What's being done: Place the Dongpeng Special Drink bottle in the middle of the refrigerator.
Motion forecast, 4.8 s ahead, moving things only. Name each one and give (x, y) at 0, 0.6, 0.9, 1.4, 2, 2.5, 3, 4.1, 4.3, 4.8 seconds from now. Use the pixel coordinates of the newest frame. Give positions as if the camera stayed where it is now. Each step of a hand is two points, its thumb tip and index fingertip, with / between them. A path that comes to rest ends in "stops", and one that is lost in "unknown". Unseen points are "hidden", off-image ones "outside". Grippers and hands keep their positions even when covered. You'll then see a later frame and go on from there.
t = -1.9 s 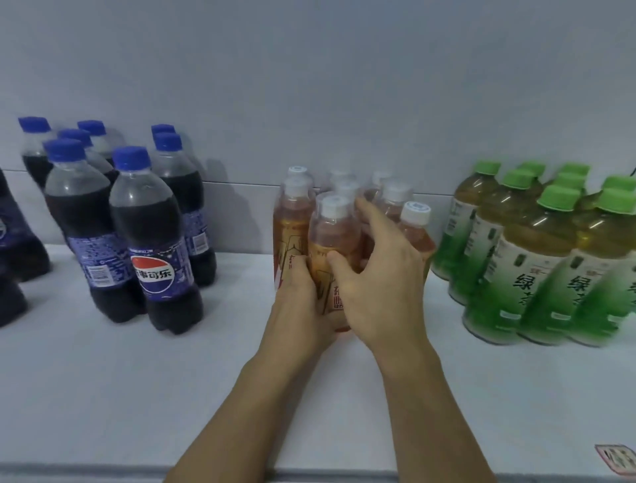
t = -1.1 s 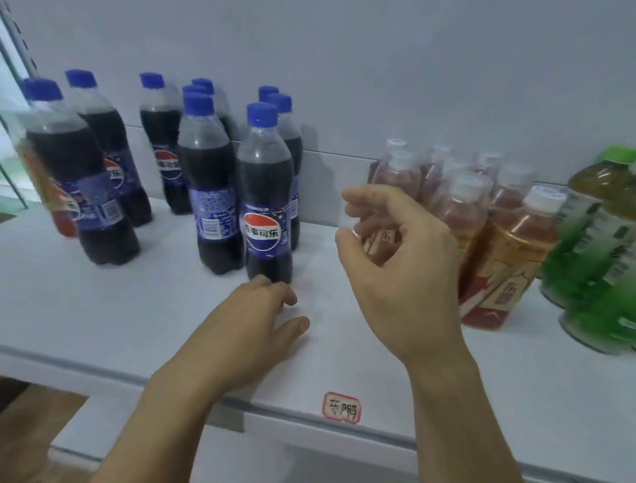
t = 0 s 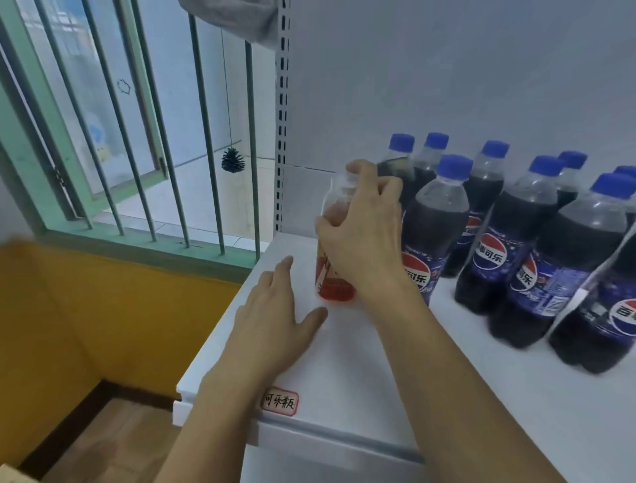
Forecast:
Dongpeng drink bottle with clear cup lid: (335, 239) (373, 252) (510, 284) outside outside outside outside outside outside outside
left hand: (328, 306)/(294, 251) (390, 336)/(356, 255) (532, 371)/(494, 295) outside outside outside outside outside outside outside
right hand: (322, 217)/(348, 166) (347, 219)/(397, 143) (556, 227)/(566, 165) outside outside outside outside outside outside outside

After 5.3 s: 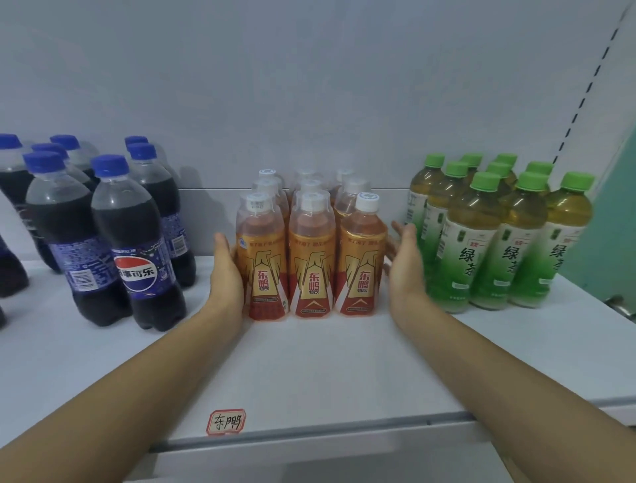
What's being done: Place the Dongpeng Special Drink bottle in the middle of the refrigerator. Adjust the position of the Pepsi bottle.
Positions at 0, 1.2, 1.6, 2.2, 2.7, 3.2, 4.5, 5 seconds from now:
Pepsi bottle: (136, 245) (136, 245) (136, 245) (147, 244) (151, 245) outside outside outside
Pepsi bottle: (74, 241) (74, 241) (74, 241) (90, 236) (86, 237) hidden (62, 228) (62, 228)
left hand: (220, 233)/(266, 237) (46, 369)/(76, 341) (60, 290)/(35, 264) (116, 284)/(79, 245) (106, 293)/(83, 253) outside outside outside
right hand: (405, 225)/(390, 221) (48, 255)/(40, 219) (107, 243)/(148, 216) (122, 285)/(168, 235) (123, 292)/(172, 243) outside outside outside

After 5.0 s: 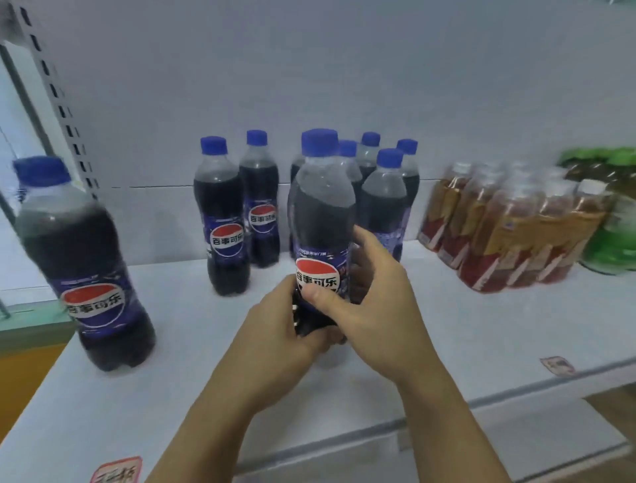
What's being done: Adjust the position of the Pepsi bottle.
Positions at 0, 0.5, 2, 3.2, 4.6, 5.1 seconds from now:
Pepsi bottle: (321, 237) (557, 236) (467, 275) stops
Pepsi bottle: (383, 209) (383, 209) (254, 239) (37, 322) stops
Pepsi bottle: (223, 219) (223, 219) (223, 219) (223, 219) (196, 198) (197, 199)
left hand: (340, 331)/(332, 282) (540, 310)/(525, 268) (281, 336)/(249, 288) (248, 302)/(237, 270) (229, 243)/(172, 231) (277, 257)/(249, 252)
right hand: (302, 285)/(334, 222) (524, 279)/(543, 234) (223, 287)/(260, 232) (245, 215)/(251, 202) (214, 112)/(223, 115) (243, 152)/(241, 128)

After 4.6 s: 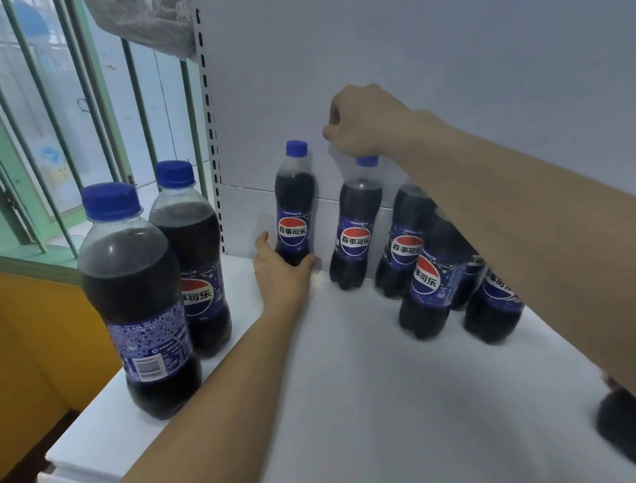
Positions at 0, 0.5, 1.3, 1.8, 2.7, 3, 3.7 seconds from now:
Pepsi bottle: (356, 221) (355, 223) (336, 216) stops
Pepsi bottle: (405, 234) (405, 234) (405, 234) (405, 234) (378, 225) stops
left hand: (314, 256)/(267, 234) (358, 283)/(331, 270) (330, 275)/(315, 264) (352, 272)/(347, 279) (341, 267)/(337, 281) (333, 265)/(331, 278) (370, 292)/(370, 294)
right hand: (330, 127)/(337, 131) (349, 170)/(352, 146) (330, 157)/(339, 140) (362, 120)/(360, 100) (380, 165)/(384, 166) (370, 160)/(378, 155) (373, 171)/(387, 165)

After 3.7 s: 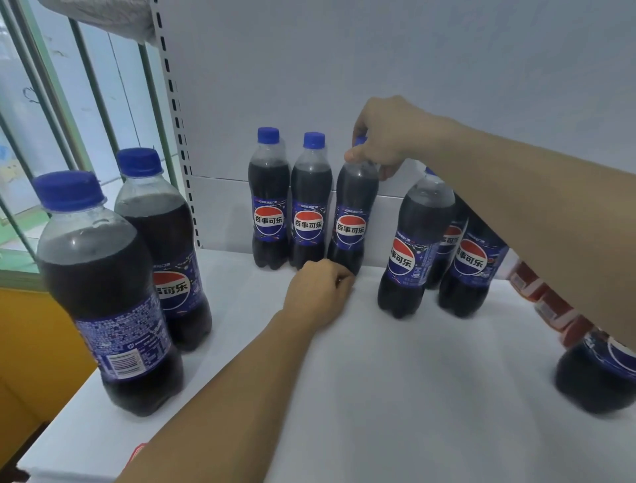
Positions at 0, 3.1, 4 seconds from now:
Pepsi bottle: (450, 237) (432, 217) (307, 217)
left hand: (349, 276)/(349, 278) (315, 287)/(316, 285) (317, 282)/(309, 303)
right hand: (345, 156)/(359, 150) (448, 172)/(455, 178) (294, 144)/(306, 151)

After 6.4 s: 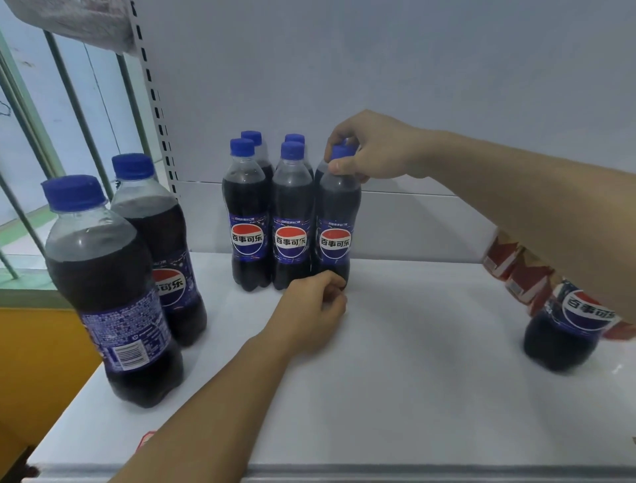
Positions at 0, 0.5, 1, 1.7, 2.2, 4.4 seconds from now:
Pepsi bottle: (574, 314) (574, 314) outside outside (413, 277) (343, 244)
Pepsi bottle: (111, 296) (111, 296) (111, 296) (111, 296) (111, 296) (214, 248)
left hand: (342, 296)/(343, 284) (357, 311)/(359, 308) (593, 374)/(544, 301) (560, 365)/(532, 305) (401, 349)/(383, 298) (242, 351)/(210, 288)
right hand: (326, 166)/(328, 162) (367, 152)/(370, 139) outside (623, 199)/(626, 178) (380, 188)/(383, 169) (159, 145)/(151, 151)

